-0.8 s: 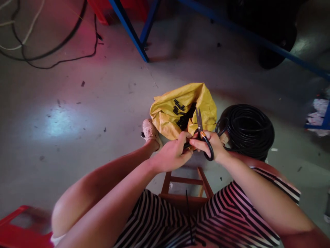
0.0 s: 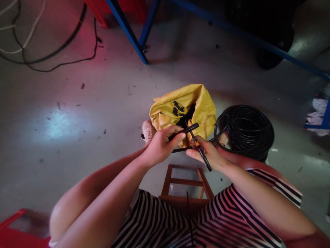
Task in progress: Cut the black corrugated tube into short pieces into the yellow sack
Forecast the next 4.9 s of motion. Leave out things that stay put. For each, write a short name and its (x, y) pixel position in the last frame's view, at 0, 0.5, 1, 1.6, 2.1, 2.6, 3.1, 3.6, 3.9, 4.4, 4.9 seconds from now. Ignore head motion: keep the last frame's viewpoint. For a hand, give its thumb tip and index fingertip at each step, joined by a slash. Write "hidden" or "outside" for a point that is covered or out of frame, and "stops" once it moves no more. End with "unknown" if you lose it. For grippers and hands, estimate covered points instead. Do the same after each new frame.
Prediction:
black-handled scissors: (197, 145) (197, 145) (196, 145) (196, 145) (197, 147) (196, 146) (195, 145) (201, 139) (210, 132) (199, 142) (197, 145)
black corrugated tube: (183, 132) (183, 132) (183, 133) (183, 133) (184, 137) (182, 135) (180, 133) (185, 143) (188, 145) (184, 127) (184, 131)
left hand: (185, 134)/(185, 137) (185, 134)/(186, 136) (186, 135)/(187, 138) (186, 134)/(186, 138) (188, 138)/(189, 141) (185, 138)/(186, 142) (183, 134)/(183, 141) (188, 147)/(188, 141) (195, 151)/(192, 149) (183, 131)/(181, 134) (186, 134)/(186, 136)
right hand: (185, 152)/(192, 148) (185, 153)/(188, 146) (184, 154)/(185, 145) (184, 153)/(188, 146) (186, 152)/(190, 149) (185, 152)/(193, 151) (184, 150)/(196, 151) (187, 146)/(195, 146) (193, 138)/(198, 139) (187, 148)/(195, 147) (185, 153)/(190, 149)

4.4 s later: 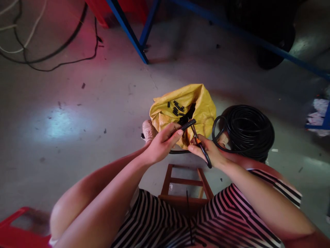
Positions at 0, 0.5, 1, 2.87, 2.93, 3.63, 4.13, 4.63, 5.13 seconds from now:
black-handled scissors: (199, 142) (197, 146) (197, 146) (197, 142) (199, 140) (202, 142) (198, 146) (197, 146) (197, 149)
black corrugated tube: (184, 127) (183, 131) (185, 133) (179, 138) (181, 141) (183, 125) (183, 130) (184, 132) (183, 139)
left hand: (183, 131)/(181, 134) (186, 134)/(186, 136) (188, 136)/(187, 140) (186, 142)/(184, 138) (187, 147)/(186, 139) (181, 129)/(179, 135) (185, 133)/(183, 136) (185, 135)/(185, 137) (186, 141)/(188, 143)
right hand: (187, 148)/(194, 147) (184, 153)/(190, 149) (183, 154)/(192, 148) (185, 148)/(193, 146) (185, 147)/(193, 146) (190, 145)/(197, 146) (186, 152)/(193, 150) stops

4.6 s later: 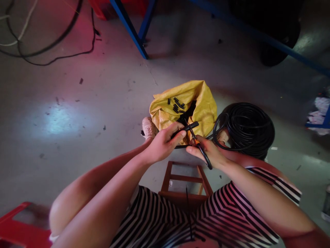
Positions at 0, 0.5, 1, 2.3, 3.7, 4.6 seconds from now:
black corrugated tube: (184, 129) (183, 137) (181, 132) (188, 142) (184, 128) (184, 128)
left hand: (185, 132)/(185, 134) (187, 139)/(188, 140) (183, 134)/(183, 137) (193, 146)/(191, 147) (186, 130)/(185, 134) (185, 131)/(185, 134)

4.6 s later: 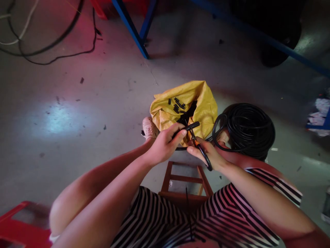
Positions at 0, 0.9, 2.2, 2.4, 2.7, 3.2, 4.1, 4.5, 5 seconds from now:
black-handled scissors: (197, 144) (198, 145) (201, 136) (205, 133) (211, 128) (200, 141) (200, 142) stops
black corrugated tube: (185, 129) (186, 135) (183, 135) (187, 142) (190, 125) (187, 128) (188, 128) (187, 128) (186, 132)
left hand: (186, 131)/(186, 134) (189, 136)/(188, 141) (188, 138)/(185, 137) (194, 148)/(193, 142) (187, 130)/(185, 139) (186, 130)/(181, 138) (187, 131)/(183, 138) (187, 131)/(184, 138) (187, 134)/(183, 142)

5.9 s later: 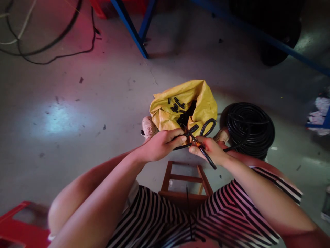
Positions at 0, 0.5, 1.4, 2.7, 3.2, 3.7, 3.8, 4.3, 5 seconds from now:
black-handled scissors: (200, 145) (196, 142) (195, 143) (201, 138) (199, 145) stops
black corrugated tube: (185, 134) (182, 131) hidden (180, 126) (181, 128) (183, 129) (183, 129) (184, 131) (183, 133)
right hand: (187, 151)/(195, 150) (186, 149)/(197, 151) (186, 148)/(197, 152) (190, 144)/(196, 144) (187, 150)/(194, 149) stops

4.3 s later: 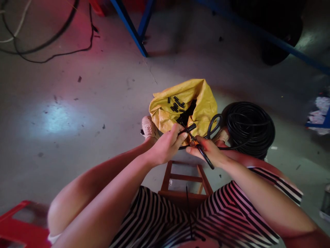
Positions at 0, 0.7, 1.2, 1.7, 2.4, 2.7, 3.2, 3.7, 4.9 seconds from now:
black-handled scissors: (197, 145) (196, 144) (196, 145) (200, 138) (204, 137) (203, 138) (200, 143) stops
black corrugated tube: (184, 131) (183, 133) (184, 136) (183, 136) (185, 122) (183, 121) (185, 126) (186, 128) (186, 133)
left hand: (186, 134)/(182, 136) (185, 135)/(180, 137) (187, 137)/(182, 140) (188, 140)/(186, 138) (184, 126)/(181, 133) (182, 125)/(181, 128) (186, 128)/(184, 132) (187, 130)/(187, 134) (189, 135)/(187, 140)
right hand: (186, 150)/(194, 148) (185, 149)/(193, 151) (185, 151)/(195, 150) (188, 144)/(196, 145) (193, 138)/(200, 141) (191, 140)/(199, 142) (188, 147)/(193, 145) (188, 148)/(193, 146) (188, 149)/(190, 145)

